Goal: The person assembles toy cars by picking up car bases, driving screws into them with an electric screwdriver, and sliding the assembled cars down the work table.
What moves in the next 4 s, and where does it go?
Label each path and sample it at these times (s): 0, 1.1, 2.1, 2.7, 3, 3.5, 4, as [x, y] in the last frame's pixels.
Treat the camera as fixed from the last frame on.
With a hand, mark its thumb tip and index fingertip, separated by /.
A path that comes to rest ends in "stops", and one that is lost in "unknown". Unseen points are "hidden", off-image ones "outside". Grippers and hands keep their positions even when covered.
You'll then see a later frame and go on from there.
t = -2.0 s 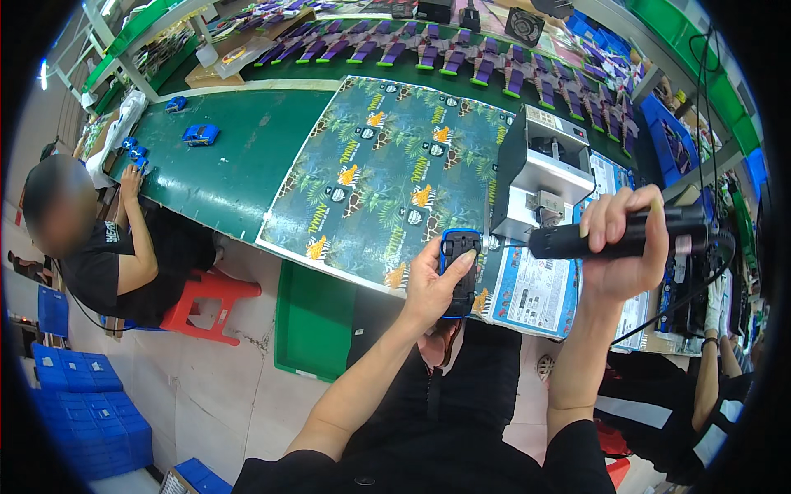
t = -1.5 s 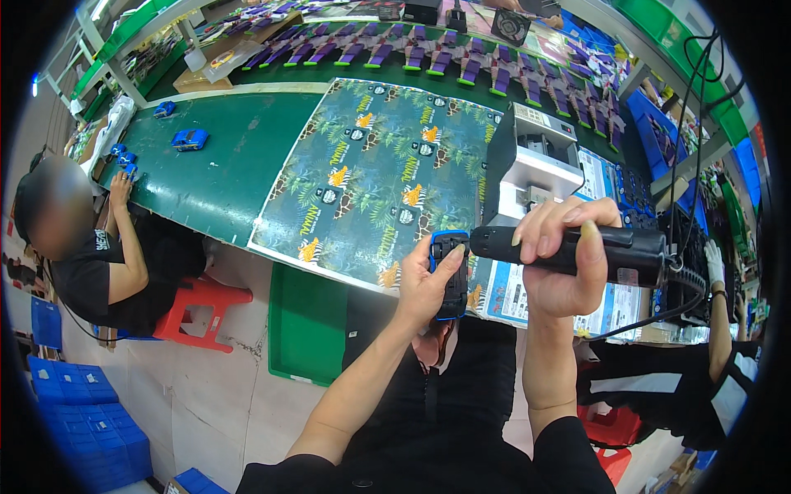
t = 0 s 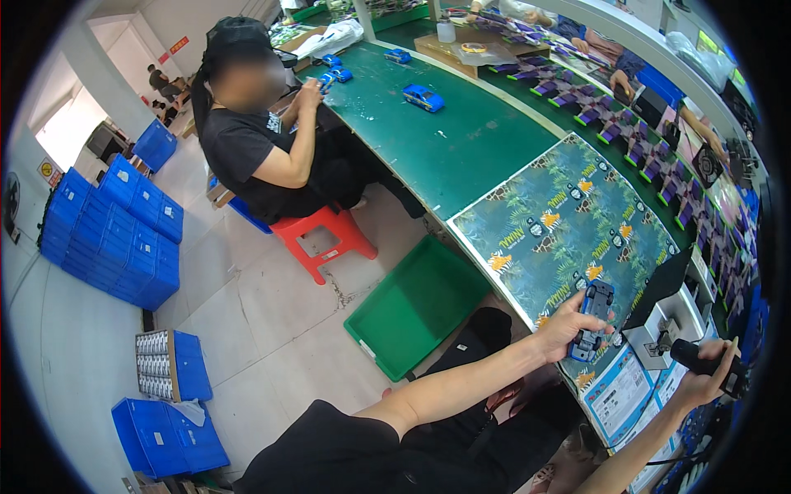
black electric screwdriver: [709, 363] [658, 394] [659, 388] [655, 438] [658, 434] [654, 454] hidden
blue toy car: [592, 321] [601, 327] [607, 328] [594, 293] [480, 139] [457, 103] [457, 103]
left hand: [602, 321]/[604, 292] [603, 332]/[605, 308] [605, 311]/[610, 311] [566, 312]/[605, 277] [488, 208]/[485, 158] [557, 334]/[571, 318] [689, 410]/[688, 390]
right hand: [727, 351]/[725, 342] [671, 393]/[671, 376] [653, 399]/[653, 374] [668, 434]/[666, 428] [670, 429]/[668, 421] [665, 450]/[665, 440] outside

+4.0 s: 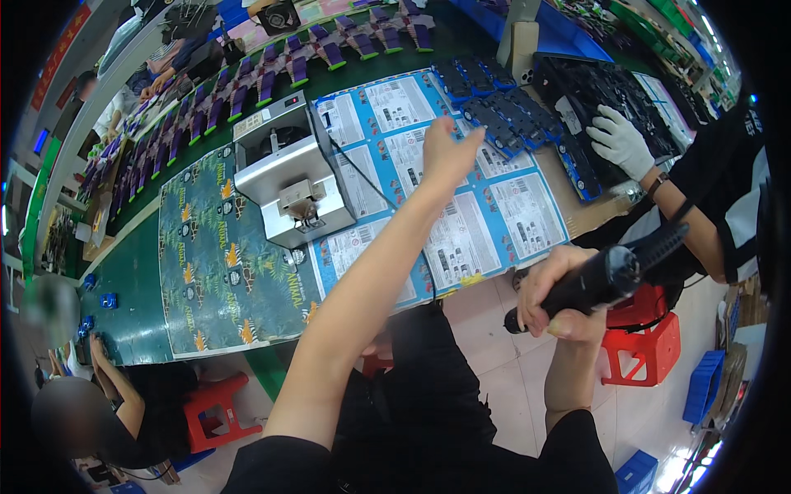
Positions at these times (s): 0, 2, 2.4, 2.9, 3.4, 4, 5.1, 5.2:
black electric screwdriver: [586, 287] [235, 316] [236, 316] [252, 317] [280, 191] [260, 173] [245, 326] [243, 328]
blue toy car: [493, 128] [291, 321] [294, 321] [298, 321] [273, 290] [283, 290] [289, 286] [290, 285]
left hand: [487, 142]/[464, 135] [285, 296]/[288, 287] [290, 294]/[291, 283] [297, 294]/[297, 286] [249, 279]/[253, 268] [275, 285]/[259, 265] stops
right hand: [549, 328]/[544, 296] [227, 321]/[235, 282] [222, 323]/[237, 288] [242, 338]/[254, 299] [260, 158]/[261, 161] [220, 173]/[243, 174] [236, 344]/[242, 317] [233, 347]/[240, 317]

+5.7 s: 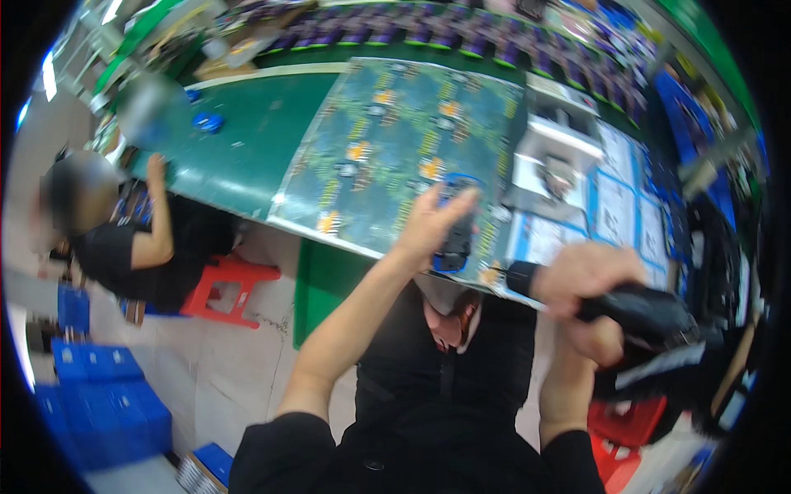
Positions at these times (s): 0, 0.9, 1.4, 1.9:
black electric screwdriver: [599, 303] [594, 287] [643, 361] [682, 384]
blue toy car: [455, 224] [219, 120] stops
left hand: [477, 205]/[472, 189] [382, 211]/[372, 176] [656, 292]/[656, 275] [687, 301]/[683, 282]
right hand: [591, 327]/[593, 287] [621, 285]/[610, 268] [606, 381]/[615, 361] [680, 406]/[676, 381]

